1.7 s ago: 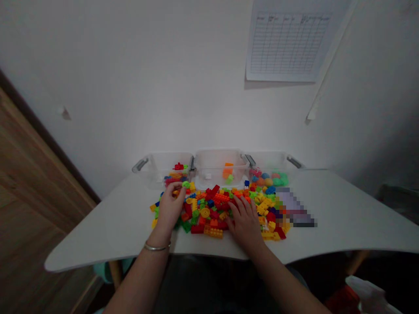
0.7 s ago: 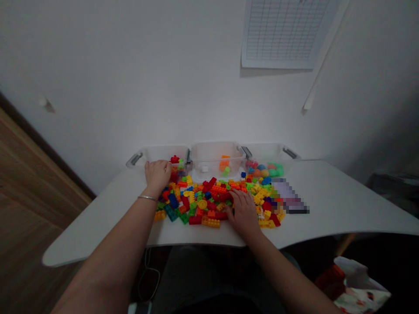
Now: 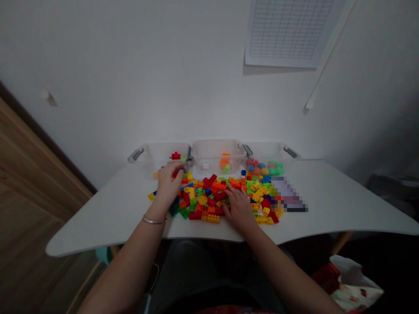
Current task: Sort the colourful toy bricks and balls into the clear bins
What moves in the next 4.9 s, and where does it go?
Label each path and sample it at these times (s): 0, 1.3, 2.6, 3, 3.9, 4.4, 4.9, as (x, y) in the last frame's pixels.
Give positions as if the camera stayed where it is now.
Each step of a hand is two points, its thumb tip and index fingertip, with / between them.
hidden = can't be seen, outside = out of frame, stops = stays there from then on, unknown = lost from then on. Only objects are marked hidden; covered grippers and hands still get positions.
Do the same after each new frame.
long red brick: (219, 187) (211, 192) hidden hidden (170, 172) stops
round yellow brick: (202, 200) (202, 200) (202, 200) (202, 200) (202, 200) (205, 198) (174, 158)
left hand: (181, 171)/(184, 166) (206, 196)/(208, 189) (176, 160)/(177, 159) (179, 161)/(176, 153) (204, 205)/(209, 196) (207, 202)/(207, 195) (178, 161)/(179, 153)

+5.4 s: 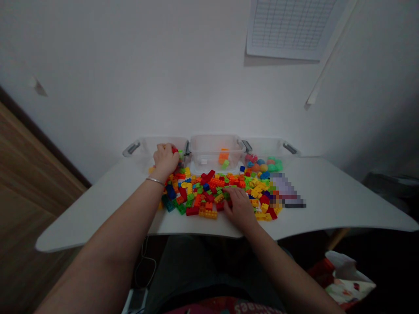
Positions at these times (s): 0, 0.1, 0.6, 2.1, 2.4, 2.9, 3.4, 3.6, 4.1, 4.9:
round yellow brick: (166, 147) (166, 147) (175, 152) hidden hidden hidden hidden hidden hidden hidden
small yellow brick: (219, 198) (219, 198) (219, 198) (219, 198) (219, 202) (220, 200) (242, 183) (263, 158) (259, 151) (252, 165)
left hand: (175, 153)/(175, 148) (178, 152)/(176, 147) (179, 152)/(179, 149) (205, 193)/(204, 194) (216, 203)/(216, 204) (205, 205)/(207, 195) (199, 200)/(198, 192) (198, 201)/(198, 191) unknown
right hand: (226, 201)/(222, 191) (226, 201)/(222, 191) (227, 201)/(222, 192) (226, 201)/(222, 191) (221, 207)/(219, 198) (224, 204)/(220, 199) (241, 185)/(244, 179) (261, 162)/(265, 157) (260, 152)/(261, 151) (260, 155)/(255, 152)

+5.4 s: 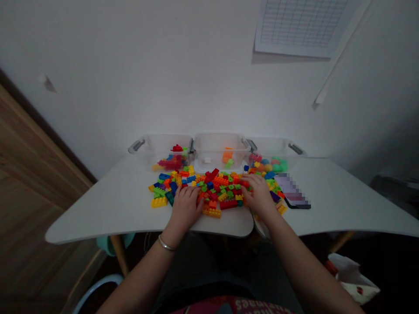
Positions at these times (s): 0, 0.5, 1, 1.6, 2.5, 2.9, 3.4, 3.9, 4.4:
small lime green brick: hidden hidden hidden (222, 199) (219, 197) (176, 154) (169, 148) hidden hidden
left hand: (202, 198)/(201, 190) (202, 198)/(201, 190) (202, 198)/(201, 190) (203, 198)/(204, 189) (217, 195)/(216, 196) (175, 157)/(174, 154) (171, 146)/(175, 146) (172, 148)/(177, 151) (184, 166)/(188, 162)
right hand: (243, 186)/(239, 180) (230, 195)/(229, 190) (230, 194)/(229, 190) (221, 202)/(220, 197) (223, 202)/(220, 196) (225, 203)/(220, 200) (226, 203)/(221, 203) stops

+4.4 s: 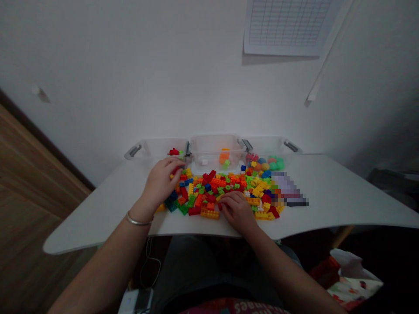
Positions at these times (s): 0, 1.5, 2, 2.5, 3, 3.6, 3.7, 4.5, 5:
long blue brick: (172, 193) (172, 193) (175, 187) (167, 162) (168, 153) (167, 162) stops
left hand: (180, 170)/(184, 166) (170, 196)/(169, 198) (172, 189)/(173, 190) (158, 159)/(162, 163) (164, 155)/(164, 156) (165, 163)/(166, 156) (168, 165)/(168, 155) (203, 187)/(209, 182) (201, 185)/(205, 182)

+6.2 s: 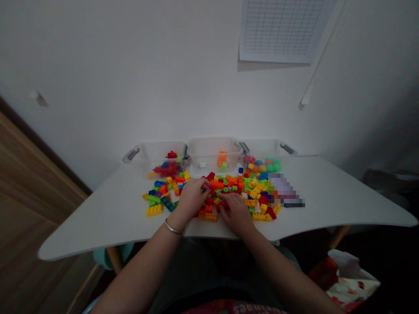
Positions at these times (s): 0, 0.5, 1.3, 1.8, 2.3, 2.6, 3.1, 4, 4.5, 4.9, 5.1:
small red brick: (206, 187) (214, 200) (226, 193) (237, 146) (228, 164) stops
long orange brick: hidden hidden (216, 186) (216, 186) (216, 186) (216, 186) (216, 186) (216, 183) (223, 148) (217, 159) (210, 166)
left hand: (208, 191)/(210, 188) (215, 203)/(216, 201) (195, 201)/(190, 188) (194, 200)/(189, 191) (194, 201)/(190, 191) (194, 202)/(191, 192) (193, 202)/(192, 194) (193, 202)/(192, 195) (193, 202)/(190, 192) stops
right hand: (223, 205)/(217, 198) (220, 205)/(217, 200) (229, 198)/(223, 188) (239, 151)/(231, 145) (232, 160)/(226, 154) (236, 155)/(228, 147) (224, 187)/(220, 183) (222, 186)/(220, 181) (232, 152)/(230, 148) (224, 150)/(225, 153) (224, 150)/(228, 156)

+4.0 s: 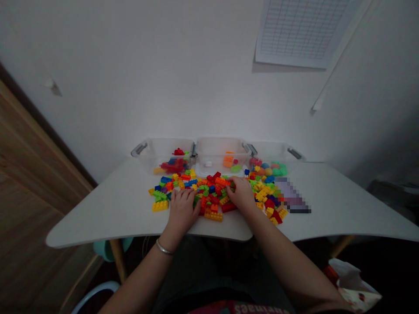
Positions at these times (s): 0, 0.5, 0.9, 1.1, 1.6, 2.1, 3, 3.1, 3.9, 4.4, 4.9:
long orange brick: (224, 182) (235, 147) (226, 159) (219, 165) stops
red brick with yellow end: (215, 177) (215, 177) (215, 177) (215, 177) (215, 177) (215, 177) (221, 172) (227, 165) (229, 156) (227, 163) (226, 164)
right hand: (229, 186)/(227, 181) (242, 152)/(239, 148) (233, 150)/(232, 153) (233, 150)/(235, 156) (232, 154)/(229, 154) (220, 181)/(215, 174) (223, 176)/(221, 169) (227, 170)/(230, 158) (232, 151)/(229, 151) (229, 153)/(232, 156) (234, 154)/(229, 149)

